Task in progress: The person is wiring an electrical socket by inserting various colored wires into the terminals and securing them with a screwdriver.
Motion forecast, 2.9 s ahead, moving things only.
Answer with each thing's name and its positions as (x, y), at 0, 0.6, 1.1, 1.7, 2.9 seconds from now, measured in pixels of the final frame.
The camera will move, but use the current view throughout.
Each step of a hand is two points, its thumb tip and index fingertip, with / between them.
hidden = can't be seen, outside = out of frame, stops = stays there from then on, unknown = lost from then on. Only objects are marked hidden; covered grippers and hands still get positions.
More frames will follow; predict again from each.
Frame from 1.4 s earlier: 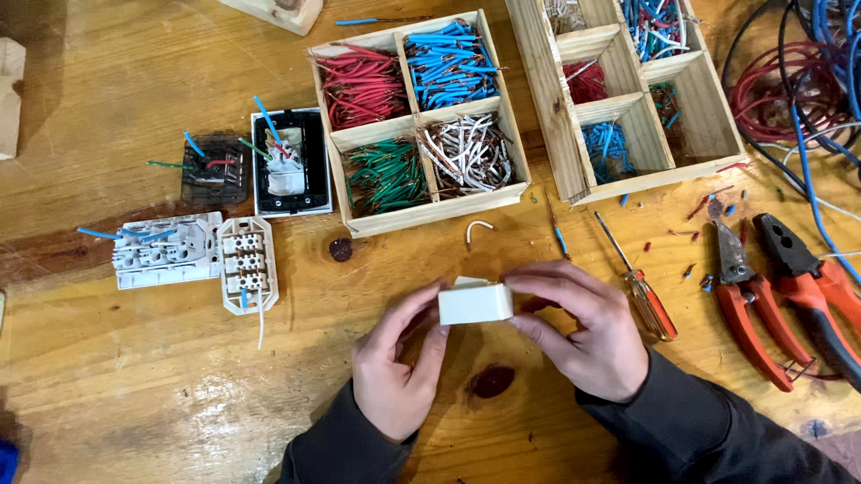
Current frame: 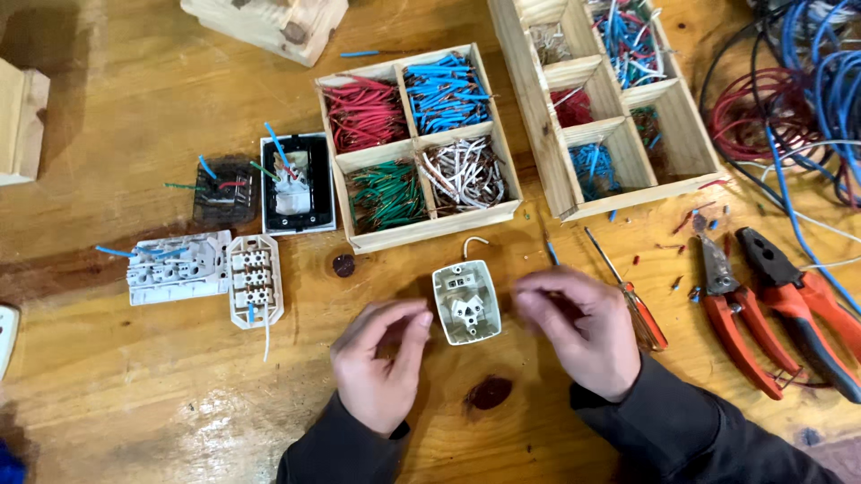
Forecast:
left hand: (425, 317)/(426, 306) (417, 333)/(387, 380) (398, 297)/(406, 334) (396, 296)/(378, 338) (353, 277)/(387, 259)
right hand: (527, 296)/(514, 291) (520, 332)/(514, 315) (434, 272)/(439, 266) (392, 157)/(383, 164) (363, 242)/(342, 209)

